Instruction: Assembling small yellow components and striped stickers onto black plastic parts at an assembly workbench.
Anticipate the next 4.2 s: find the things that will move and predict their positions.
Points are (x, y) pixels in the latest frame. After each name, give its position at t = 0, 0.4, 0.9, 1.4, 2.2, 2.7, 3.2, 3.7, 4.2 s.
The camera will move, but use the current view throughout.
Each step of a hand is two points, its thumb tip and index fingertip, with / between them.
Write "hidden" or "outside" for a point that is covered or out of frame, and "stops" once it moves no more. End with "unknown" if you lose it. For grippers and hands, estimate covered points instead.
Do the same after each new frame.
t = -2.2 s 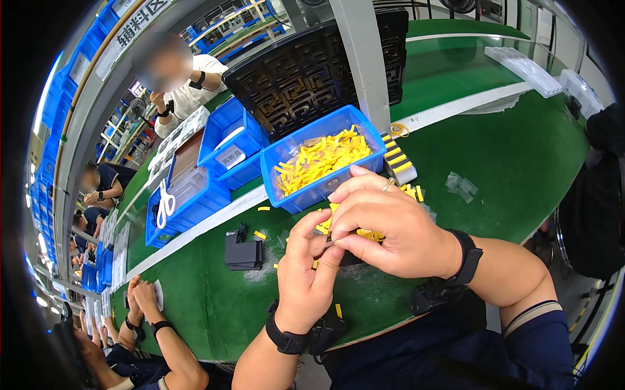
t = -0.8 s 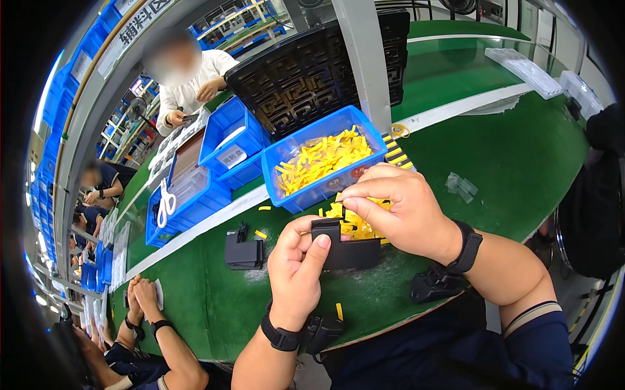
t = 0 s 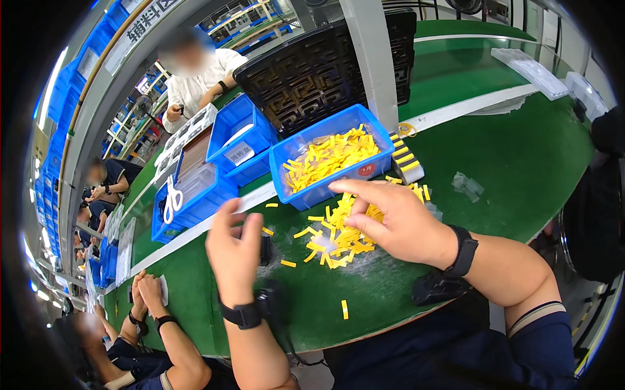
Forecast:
black L-shaped plastic part: (262, 250) (245, 247) stops
stack of black plastic parts: hidden hidden hidden hidden hidden (589, 105) (577, 104) (571, 108) (533, 210)
clear plastic backing film: (323, 244) (323, 244) (321, 243) (322, 246) (311, 164) hidden hidden hidden hidden
left hand: (258, 221)/(243, 205) (319, 242)/(318, 234) (320, 251)/(317, 233) (324, 254)/(316, 241) (300, 180)/(292, 161) (309, 181)/(308, 175) (319, 177)/(311, 174) (343, 188)/(338, 182) (363, 256)/(367, 249)
right hand: (353, 221)/(335, 188) (356, 215)/(341, 180) (438, 174)/(430, 161) (455, 187)/(451, 177) (464, 186)/(459, 178) (535, 103)/(534, 100) (577, 112)/(581, 101) (577, 121)/(575, 105) (525, 235)/(524, 201)

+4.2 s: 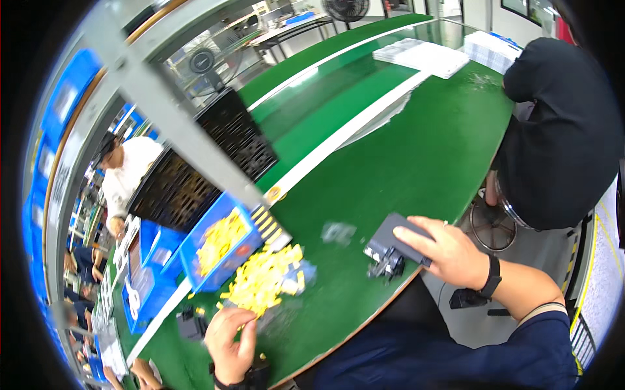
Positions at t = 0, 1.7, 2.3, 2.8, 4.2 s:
stack of black plastic parts: (398, 244) (235, 365) (235, 357) stops
yellow and black striped sticker sheet: (270, 227) (270, 227) (238, 213) (234, 279) (230, 300)
left hand: (251, 324)/(250, 319) (253, 340)/(264, 322) (218, 301)/(221, 292) (222, 309)/(218, 297) (236, 317)/(230, 304)
right hand: (425, 251)/(400, 228) (281, 236)/(278, 231) (241, 226)/(258, 227) (220, 299)/(224, 291) (228, 304)/(223, 301)

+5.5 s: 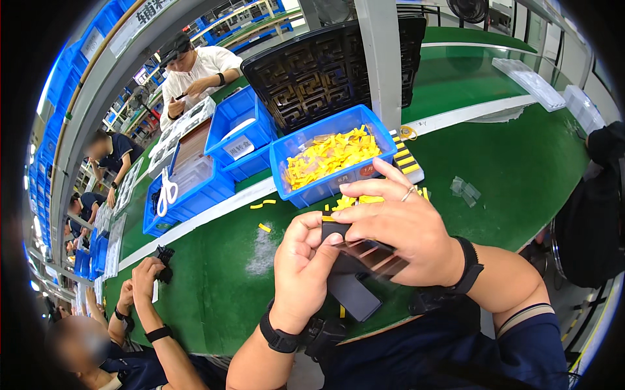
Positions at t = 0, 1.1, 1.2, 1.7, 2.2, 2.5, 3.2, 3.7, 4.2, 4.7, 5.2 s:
yellow and black striped sticker sheet: (374, 255) (374, 218) (369, 221) (367, 180) (369, 167) (366, 171) (365, 163) (353, 199) (360, 204) stops
black L-shaped plastic part: (342, 250) (351, 246) (350, 246) (351, 247) (355, 246) (353, 246) (264, 240) (248, 248) stops
left hand: (339, 236)/(334, 216) (344, 240)/(330, 216) (343, 241)/(330, 218) (332, 233)/(328, 216) (335, 236)/(331, 219) (334, 234)/(330, 218) (247, 221)/(245, 210) (336, 223)/(329, 206) (334, 225)/(330, 209) (337, 226)/(332, 206) (336, 230)/(334, 208)
right hand: (361, 236)/(362, 232) (360, 219)/(365, 213) (360, 228)/(364, 221) (377, 204)/(365, 175) (365, 199)/(359, 192) (363, 204)/(358, 198) (371, 187)/(368, 138) (351, 213)/(356, 147) (347, 216)/(345, 205) (348, 212)/(344, 204) (345, 221)/(345, 213)

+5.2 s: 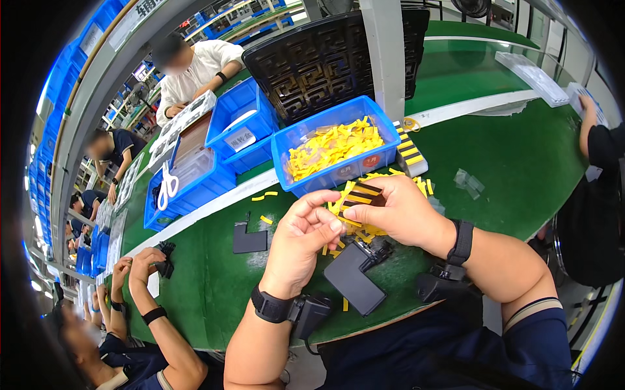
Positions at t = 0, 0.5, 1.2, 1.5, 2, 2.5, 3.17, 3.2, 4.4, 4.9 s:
yellow and black striped sticker sheet: (361, 197) (365, 193) (378, 174) (379, 199) (376, 205) (373, 210) hidden hidden (371, 192) (370, 169)
black L-shaped plastic part: hidden hidden hidden hidden (365, 253) (363, 252) (359, 246) (357, 245) (357, 238) (354, 237)
left hand: (339, 221)/(337, 199) (342, 222)/(338, 195) (336, 244)/(319, 216) (364, 277)/(346, 234) (354, 235)/(348, 221) (353, 236)/(348, 218) (342, 232)/(341, 211) (342, 230)/(340, 209) (343, 229)/(334, 203) (337, 224)/(330, 204)
right hand: (348, 212)/(348, 204) (351, 207)/(347, 201) (362, 188)/(358, 176) (358, 209)/(354, 197) (363, 216)/(362, 202) (359, 215)/(364, 207) (373, 201)/(374, 190) (368, 209)/(371, 200) (366, 211)/(364, 195) (380, 179)/(371, 158)

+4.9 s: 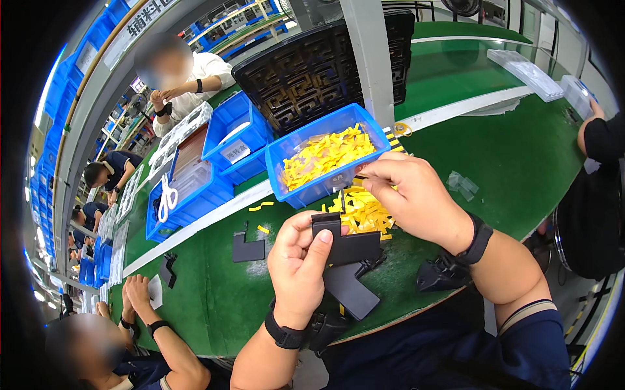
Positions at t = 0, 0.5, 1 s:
right hand: (369, 186)/(360, 167) (360, 197)/(353, 190) (355, 201)/(352, 193)

